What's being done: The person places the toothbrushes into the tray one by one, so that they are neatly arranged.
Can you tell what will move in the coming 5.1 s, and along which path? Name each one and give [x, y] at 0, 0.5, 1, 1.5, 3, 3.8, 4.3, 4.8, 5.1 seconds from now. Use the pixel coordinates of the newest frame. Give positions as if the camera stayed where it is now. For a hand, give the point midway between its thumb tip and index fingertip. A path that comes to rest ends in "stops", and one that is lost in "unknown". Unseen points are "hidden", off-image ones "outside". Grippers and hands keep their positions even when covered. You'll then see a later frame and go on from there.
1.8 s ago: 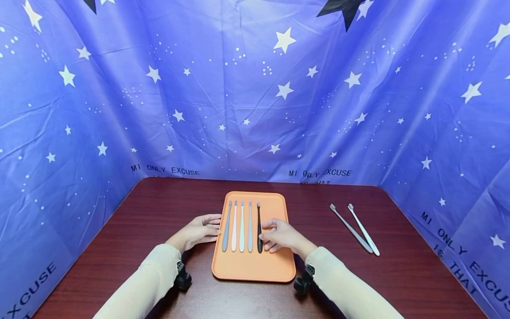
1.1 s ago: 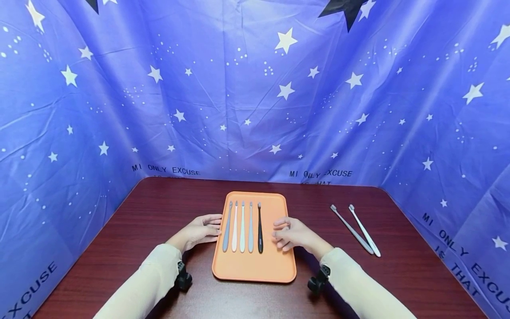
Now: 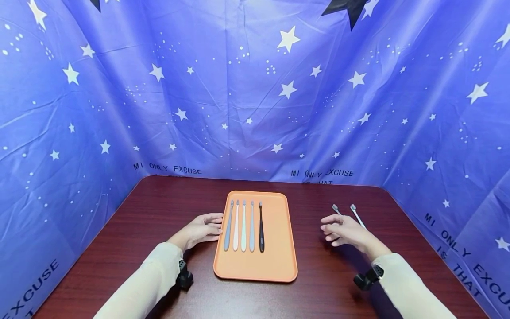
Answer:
gray toothbrush: [341, 215] [341, 215] [341, 215] [341, 215] [350, 228] [347, 229] [344, 226] [334, 223] [326, 223]
right hand: [328, 226] [354, 227] [367, 231] [369, 235] [357, 238] [353, 238] [349, 236] [338, 233] [330, 233]

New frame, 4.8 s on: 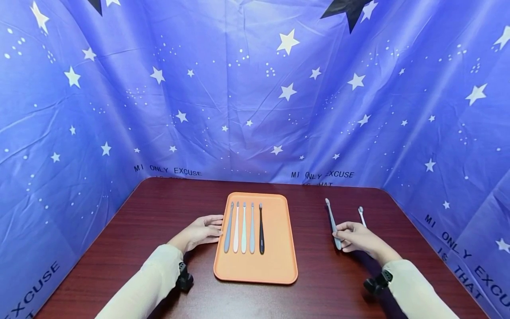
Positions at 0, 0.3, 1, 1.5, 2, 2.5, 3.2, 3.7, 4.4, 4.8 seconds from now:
gray toothbrush: [333, 224] [325, 224] [305, 222] [292, 224] [281, 226] [275, 229] stops
right hand: [338, 234] [330, 235] [311, 231] [297, 231] [287, 234] [280, 235] [276, 237] stops

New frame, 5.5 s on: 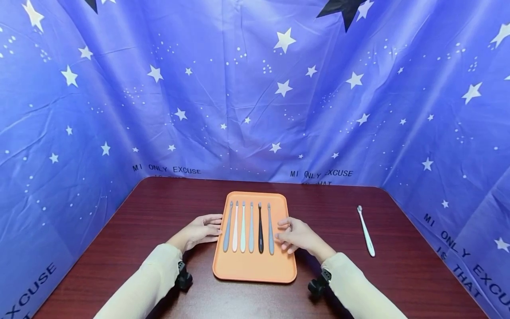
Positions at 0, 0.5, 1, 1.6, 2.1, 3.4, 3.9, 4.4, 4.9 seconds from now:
right hand: [280, 232] [294, 230] [321, 227] [354, 231] [371, 237] [373, 241] [370, 241] stops

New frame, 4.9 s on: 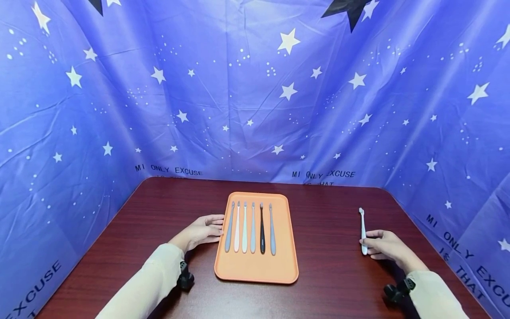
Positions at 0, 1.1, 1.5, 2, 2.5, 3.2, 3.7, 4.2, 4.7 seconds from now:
white toothbrush: [363, 231] [329, 226] [315, 225] [300, 226] [289, 227] [285, 229] [283, 229] stops
right hand: [369, 241] [336, 234] [322, 233] [306, 233] [296, 234] [290, 236] [287, 237] stops

